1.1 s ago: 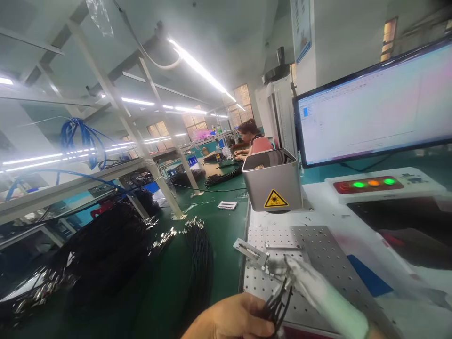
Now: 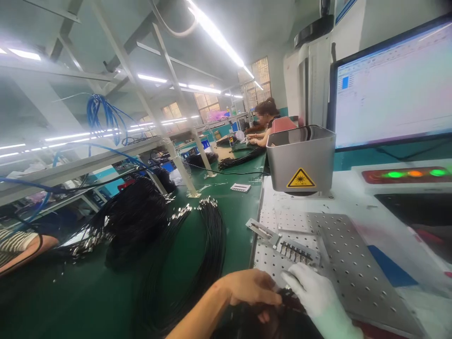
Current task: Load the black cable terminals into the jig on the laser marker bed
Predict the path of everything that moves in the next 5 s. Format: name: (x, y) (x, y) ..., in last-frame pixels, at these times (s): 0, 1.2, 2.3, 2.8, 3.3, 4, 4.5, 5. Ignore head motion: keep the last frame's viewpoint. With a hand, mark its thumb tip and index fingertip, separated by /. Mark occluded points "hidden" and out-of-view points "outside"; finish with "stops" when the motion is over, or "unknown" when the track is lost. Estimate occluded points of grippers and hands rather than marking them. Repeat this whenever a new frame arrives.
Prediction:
bunch of black cables with metal terminals: (284, 303) (280, 265) (285, 259) (295, 265) (293, 267) (283, 258) (287, 262) (291, 266)
left hand: (288, 307)/(280, 307) (286, 270)/(269, 277) (296, 274)/(287, 275) (295, 283)/(292, 283) (297, 283)/(292, 283) (297, 263)/(282, 267) (287, 276)/(281, 275) (291, 282)/(285, 280)
right hand: (285, 272)/(290, 283) (294, 239)/(290, 242) (316, 271)/(307, 253) (314, 270)/(305, 258) (315, 271)/(305, 261) (313, 270)/(304, 260) stops

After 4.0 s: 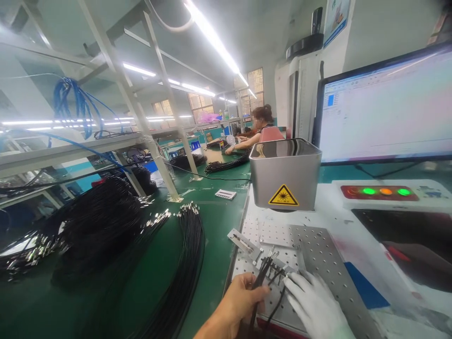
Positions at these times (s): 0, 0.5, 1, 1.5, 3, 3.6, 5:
bunch of black cables with metal terminals: (262, 280) (266, 284) (270, 289) (267, 286) (263, 283) (266, 283) (265, 287)
left hand: (276, 287)/(261, 290) (265, 300)/(259, 300) (268, 307)/(263, 306) (270, 303)/(264, 302) (256, 285)/(254, 295) (262, 288)/(260, 297) (256, 286)/(251, 298)
right hand: (293, 292)/(284, 280) (293, 293)/(284, 280) (295, 293)/(282, 278) (292, 294)/(281, 277) (290, 291)/(279, 275) (289, 292)/(278, 277) (288, 286)/(275, 274)

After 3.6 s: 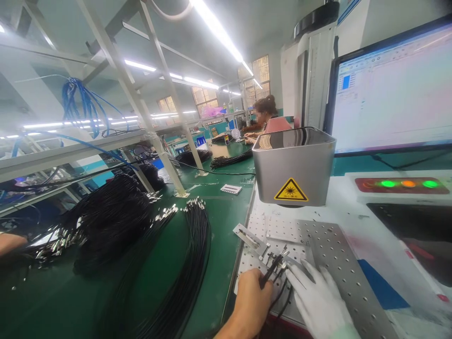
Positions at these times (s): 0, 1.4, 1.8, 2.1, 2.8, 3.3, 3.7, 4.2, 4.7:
left hand: (268, 283)/(266, 292) (262, 281)/(257, 292) (265, 283)/(260, 295) (261, 279)/(256, 290) (257, 271)/(254, 281) (262, 275)/(262, 283) (260, 272)/(256, 279) (254, 270)/(257, 277) (257, 270)/(261, 276)
right hand: (296, 287)/(285, 272) (296, 281)/(282, 269) (294, 281)/(279, 267) (295, 279)/(276, 267) (297, 281)/(276, 266) (294, 278)/(275, 265) (290, 274)/(271, 263) stops

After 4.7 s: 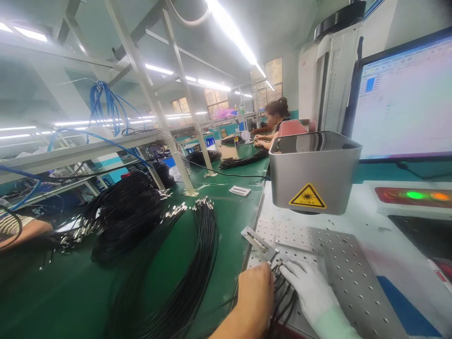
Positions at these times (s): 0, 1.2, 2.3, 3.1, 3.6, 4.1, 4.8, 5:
bunch of black cables with metal terminals: (280, 290) (285, 288) (274, 281) (276, 281) (274, 281) (278, 283) (274, 280) (273, 281)
left hand: (265, 275)/(268, 281) (281, 291)/(284, 293) (290, 303)/(296, 293) (293, 308)/(298, 297) (296, 308)/(300, 300) (282, 295)/(287, 292) (287, 293)/(290, 288) (290, 295)/(289, 286)
right hand: (300, 283)/(279, 267) (294, 262)/(277, 259) (310, 268)/(296, 265) (309, 275)/(292, 263) (303, 272)/(293, 261) (304, 274)/(296, 271) (306, 273)/(301, 274) (306, 272)/(300, 274)

